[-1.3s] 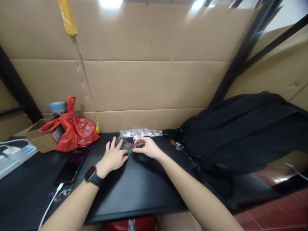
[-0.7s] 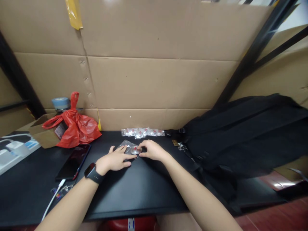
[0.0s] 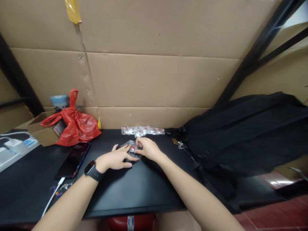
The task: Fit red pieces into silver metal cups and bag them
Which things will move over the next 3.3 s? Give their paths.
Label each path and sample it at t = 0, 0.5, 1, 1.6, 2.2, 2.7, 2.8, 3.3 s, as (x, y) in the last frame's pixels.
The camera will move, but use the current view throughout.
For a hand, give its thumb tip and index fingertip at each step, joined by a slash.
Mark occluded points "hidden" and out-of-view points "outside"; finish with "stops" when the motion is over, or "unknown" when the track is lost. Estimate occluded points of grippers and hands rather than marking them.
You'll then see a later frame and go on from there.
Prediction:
clear plastic bag: (131, 148) (131, 145) (133, 143) (134, 146) (149, 133) (151, 136) stops
silver cup with red piece: (134, 150) (134, 145) (134, 143) (135, 145) (150, 133) (152, 136) stops
left hand: (130, 167)/(139, 162) (131, 156)/(133, 152) (128, 145)/(130, 138) (129, 144)/(130, 147) (132, 150)/(132, 151) (127, 149)/(126, 141) stops
right hand: (136, 152)/(138, 147) (136, 153)/(134, 151) (137, 146)/(132, 138) (136, 145)/(135, 147) (155, 132)/(153, 129) (137, 161)/(132, 149) (135, 162)/(130, 150) (166, 134)/(165, 130)

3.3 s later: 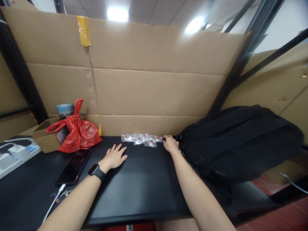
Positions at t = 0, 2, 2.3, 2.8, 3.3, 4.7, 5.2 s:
clear plastic bag: (151, 143) (151, 143) (151, 143) (151, 143) hidden (139, 158) (144, 143)
clear plastic bag: (139, 140) (139, 140) (139, 140) (139, 140) hidden hidden (133, 147)
silver cup with red piece: (151, 143) (151, 143) (151, 143) (151, 143) hidden (141, 159) (157, 174)
left hand: (126, 156)/(126, 148) (126, 151)/(129, 146) (127, 152)/(130, 148) (127, 152)/(129, 148) (134, 162)/(133, 147) (137, 163)/(139, 151) (133, 161)/(137, 141)

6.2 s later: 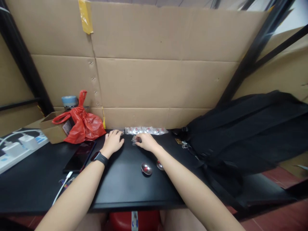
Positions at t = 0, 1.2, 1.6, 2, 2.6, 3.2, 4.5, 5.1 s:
clear plastic bag: (136, 139) (140, 135) (117, 130) (117, 130) (117, 130) (117, 130) hidden hidden
clear plastic bag: hidden hidden hidden hidden hidden (149, 131) (156, 149) (152, 141)
silver cup with red piece: hidden hidden hidden hidden hidden hidden (156, 147) (153, 140)
left hand: (123, 139)/(124, 134) (137, 139)/(139, 138) (119, 135)/(120, 130) (120, 136)/(121, 131) (127, 140)/(129, 137) (131, 142)/(133, 137) (141, 149)/(143, 147) (140, 154)/(145, 147)
right hand: (136, 143)/(134, 139) (143, 130)/(143, 129) (148, 133)/(146, 130) (149, 145)/(144, 143) (151, 137)/(148, 129) (150, 133)/(148, 132) (153, 151)/(151, 144) (155, 139)/(152, 133)

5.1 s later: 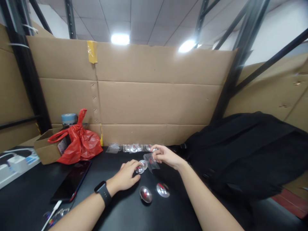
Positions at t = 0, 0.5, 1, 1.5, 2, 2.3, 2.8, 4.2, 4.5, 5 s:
clear plastic bag: (152, 162) (153, 170) (152, 155) (139, 158) (114, 149) (116, 144) (116, 144) hidden hidden hidden
clear plastic bag: hidden hidden hidden hidden (136, 148) (137, 148) (138, 151) (119, 148) (115, 147) (113, 148)
silver cup with red piece: (152, 160) (154, 169) (147, 174) stops
left hand: (139, 177)/(144, 167) (138, 177)/(143, 164) (136, 174)/(142, 159) (135, 161)/(137, 163) (117, 154)/(118, 151) (119, 153)/(121, 148) (118, 152)/(119, 148) (119, 154)/(121, 156) (117, 151)/(118, 149) (126, 153)/(130, 147)
right hand: (154, 159)/(151, 152) (156, 160)/(151, 153) (155, 148)/(155, 143) (143, 151)/(142, 148) (153, 156)/(149, 147) (141, 154)/(136, 146) (139, 144)/(137, 144) (138, 143)/(136, 142) (143, 149)/(138, 146) (142, 148)/(139, 148)

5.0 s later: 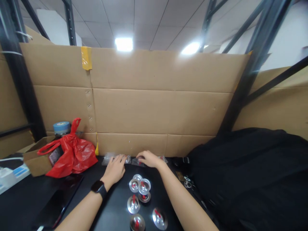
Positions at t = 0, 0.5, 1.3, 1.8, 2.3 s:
clear plastic bag: (138, 162) (150, 174) (159, 175) (153, 172) (147, 164)
clear plastic bag: (126, 160) (129, 163) (138, 174) (130, 166) (139, 165)
silver cup with red piece: hidden hidden (140, 171) (136, 185) (136, 185)
left hand: (122, 165)/(127, 158) (129, 156)/(128, 160) (144, 162)/(143, 166) (141, 150)/(140, 156) (140, 146)/(141, 150)
right hand: (139, 160)/(136, 159) (147, 168)/(150, 168) (153, 164)/(153, 164) (151, 164)/(151, 165) (143, 156)/(141, 150)

